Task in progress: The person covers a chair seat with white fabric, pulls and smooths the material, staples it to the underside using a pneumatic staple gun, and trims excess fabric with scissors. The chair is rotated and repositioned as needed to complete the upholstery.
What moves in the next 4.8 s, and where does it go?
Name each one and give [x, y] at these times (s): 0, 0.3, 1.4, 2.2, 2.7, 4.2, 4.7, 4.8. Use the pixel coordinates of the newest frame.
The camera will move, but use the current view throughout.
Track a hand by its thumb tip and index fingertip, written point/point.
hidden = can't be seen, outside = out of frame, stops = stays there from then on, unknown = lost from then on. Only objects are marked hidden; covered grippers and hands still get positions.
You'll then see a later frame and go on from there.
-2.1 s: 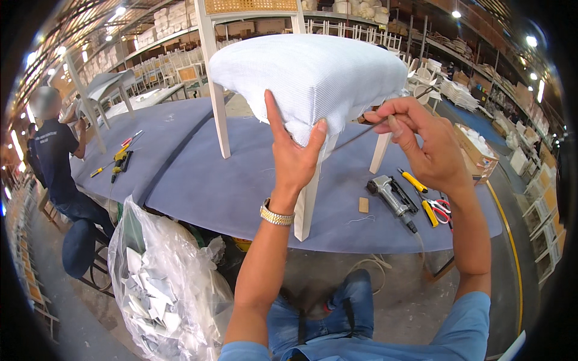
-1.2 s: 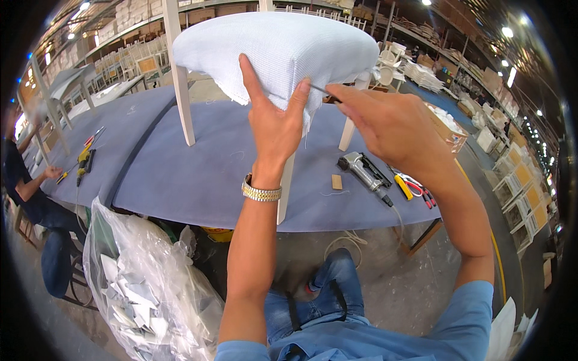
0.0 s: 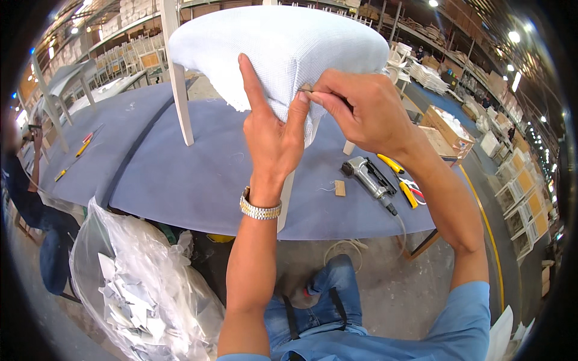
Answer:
thin metal upholstery needle tool: [309, 89] [295, 91] [292, 84] [289, 84] [282, 102] [281, 111] [313, 173] [316, 179]
left hand: [304, 94]/[238, 61] [296, 90]/[231, 59] [298, 88]/[239, 59] [285, 92]/[237, 61] [257, 93]/[228, 62] [289, 108]/[238, 67] [261, 74]/[223, 60] [286, 75]/[221, 59]
right hand: [317, 98]/[327, 99] [309, 100]/[317, 96] [312, 92]/[316, 83] [308, 91]/[315, 88] [313, 107]/[312, 106] [306, 122]/[309, 115] [325, 171]/[330, 174] [321, 179]/[324, 180]

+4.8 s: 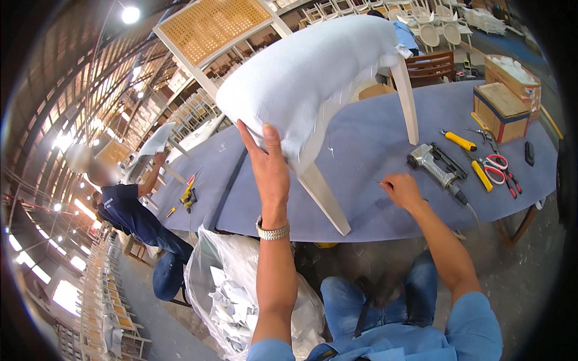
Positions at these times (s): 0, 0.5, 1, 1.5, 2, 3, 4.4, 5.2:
thin metal upholstery needle tool: [381, 183] [393, 177] stops
silver pneumatic staple gun: [437, 167] [437, 167] [437, 167] [437, 167] [437, 167] [382, 164] [328, 182] [336, 187]
left hand: [270, 130]/[240, 126] [291, 140]/[264, 139] [302, 132]/[297, 127] [310, 131]/[303, 155] [288, 134]/[281, 143] [280, 157]/[276, 153] [268, 168]/[272, 162] [265, 175]/[269, 160]
right hand: [381, 184]/[385, 184] [309, 120]/[294, 139] [312, 128]/[315, 146] [237, 68]/[242, 57] [435, 138]/[435, 120] [363, 185]/[359, 171] [312, 202]/[305, 180] [306, 212]/[303, 200]

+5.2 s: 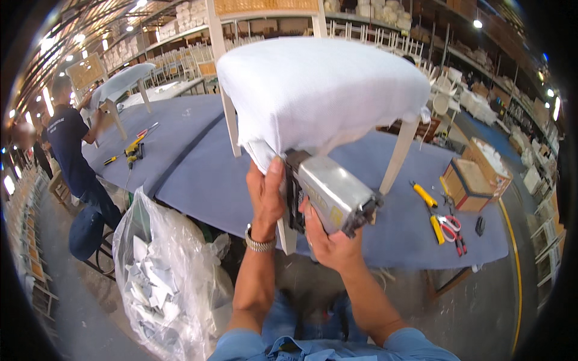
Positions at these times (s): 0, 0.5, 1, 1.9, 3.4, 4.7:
silver pneumatic staple gun: [327, 197] [313, 203] [309, 200] [378, 226] [400, 219] [400, 219]
scissors with red and white handles: [447, 225] [447, 225] [447, 225] [447, 225] [451, 220] [300, 182]
left hand: [274, 158]/[275, 144] [257, 154]/[264, 144] [265, 156]/[272, 149] [234, 146]/[234, 131] [276, 124]/[266, 123] [273, 135]/[271, 141]
right hand: [308, 214]/[308, 200] [303, 219]/[301, 207] [291, 218]/[292, 204] [367, 244]/[372, 224] [456, 223]/[458, 215] [281, 198]/[296, 193]

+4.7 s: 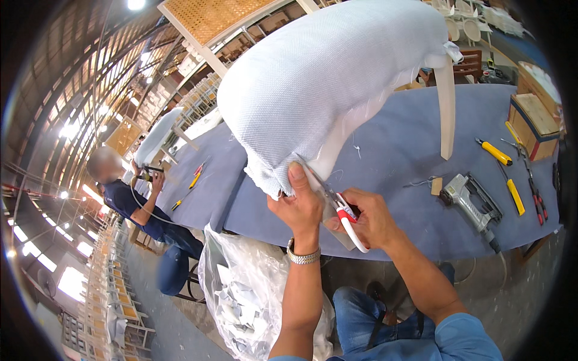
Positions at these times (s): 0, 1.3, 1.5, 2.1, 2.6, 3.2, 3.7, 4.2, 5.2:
wooden chair with white fabric seat and cane back: [321, 77] [324, 76] [331, 71] [347, 73] [356, 81] [366, 83] [360, 80] [362, 79] [352, 66]
silver pneumatic staple gun: [472, 204] [472, 204] [472, 204] [472, 204] [472, 204] [472, 204] [472, 204] [472, 204] [510, 165]
scissors with red and white handles: [339, 208] [498, 220] [514, 191] [518, 168] stops
left hand: [289, 165]/[296, 165] [285, 162]/[286, 148] [265, 184]/[298, 157] [383, 95]/[431, 126] [369, 112]/[421, 130] [383, 118]/[424, 127] [382, 126]/[415, 137] [358, 149]/[379, 161] [358, 124]/[362, 142]
right hand: [325, 226]/[344, 211] [493, 233]/[501, 217] [517, 202]/[524, 189] [499, 159]/[496, 148] unknown

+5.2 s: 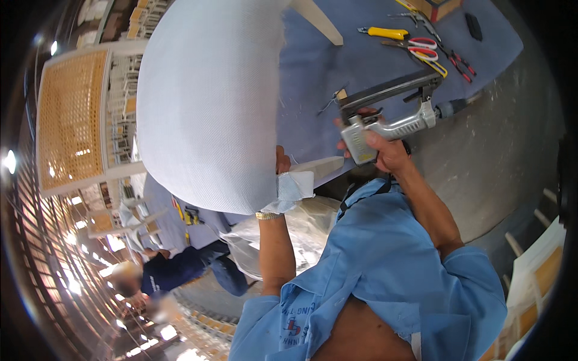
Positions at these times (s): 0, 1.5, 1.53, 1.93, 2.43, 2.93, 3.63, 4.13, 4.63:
wooden chair with white fabric seat and cane back: [210, 104] [197, 117] [196, 121] [194, 128] [199, 129] [214, 105] [223, 57] [249, 35] [256, 17]
silver pneumatic staple gun: [387, 116] [340, 179] [341, 180] [330, 155] [318, 141] [343, 159] [397, 87] stops
left hand: [250, 154]/[261, 163] [240, 164]/[243, 170] [239, 166]/[243, 171] [243, 177]/[245, 169] [248, 175]/[249, 166] [250, 180]/[250, 171] [318, 105]/[313, 98] [279, 131]/[284, 110] [150, 280]/[118, 262]
right hand: [365, 137]/[350, 115] [326, 193]/[299, 166] [327, 194]/[298, 167] [318, 185]/[300, 168] [314, 185]/[296, 173] [330, 178]/[327, 167] [375, 101]/[373, 98] [366, 44]/[361, 33] [389, 43]/[388, 31]

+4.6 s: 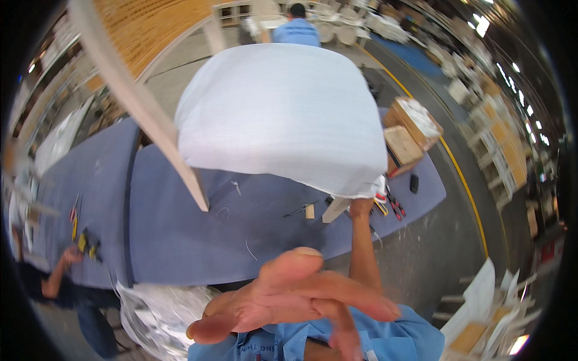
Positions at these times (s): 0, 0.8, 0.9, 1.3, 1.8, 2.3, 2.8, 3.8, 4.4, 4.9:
wooden chair with white fabric seat and cane back: [280, 113] [287, 127] [283, 125] [286, 127] [290, 116] [285, 124] [240, 142] [299, 158] stops
scissors with red and white handles: [380, 196] [380, 196] [380, 196] [380, 196] [380, 196] [380, 196] [380, 196] [388, 209] [377, 220] [366, 222]
left hand: [192, 314]/[310, 237] [125, 326]/[116, 231] [127, 328]/[110, 237] [112, 246]/[109, 153] [124, 117]/[139, 97] [108, 131]/[120, 115] [88, 206]/[90, 185] [340, 226]/[336, 225] [337, 246]/[330, 247] [274, 310]/[278, 313]
right hand: [364, 183]/[363, 174] [352, 184]/[359, 174] [352, 184]/[360, 174] [351, 187]/[358, 178] [341, 195]/[352, 185] [342, 183]/[351, 172] [352, 171]/[353, 166] [380, 219]/[377, 205] [365, 232]/[360, 217] [358, 239]/[347, 217]

